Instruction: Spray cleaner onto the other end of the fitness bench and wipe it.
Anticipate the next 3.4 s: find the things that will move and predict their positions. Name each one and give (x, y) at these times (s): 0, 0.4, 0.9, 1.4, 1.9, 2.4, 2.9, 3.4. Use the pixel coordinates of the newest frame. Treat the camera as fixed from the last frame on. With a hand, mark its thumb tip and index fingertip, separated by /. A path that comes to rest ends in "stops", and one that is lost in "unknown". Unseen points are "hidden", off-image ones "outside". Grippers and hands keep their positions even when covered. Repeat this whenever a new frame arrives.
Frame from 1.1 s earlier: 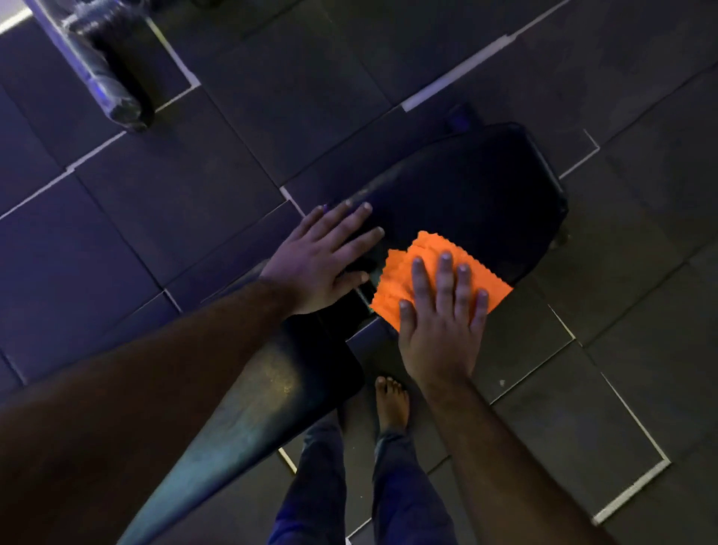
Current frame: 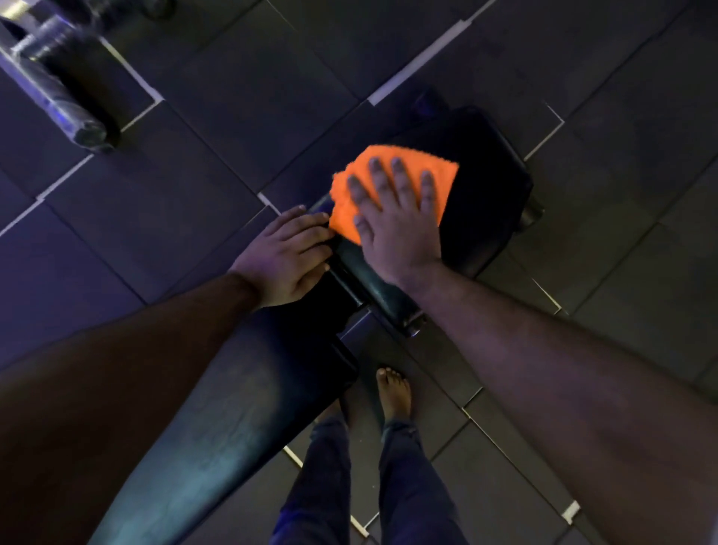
orange cleaning cloth: (393, 197) (406, 286) (310, 358) (98, 538) outside outside outside outside
left hand: (326, 259)/(329, 246) (303, 279)/(302, 267) (245, 331)/(244, 325) outside outside outside outside outside
right hand: (360, 219)/(358, 178) (390, 326)/(369, 289) (311, 375)/(309, 339) (88, 541)/(110, 509) outside outside outside outside

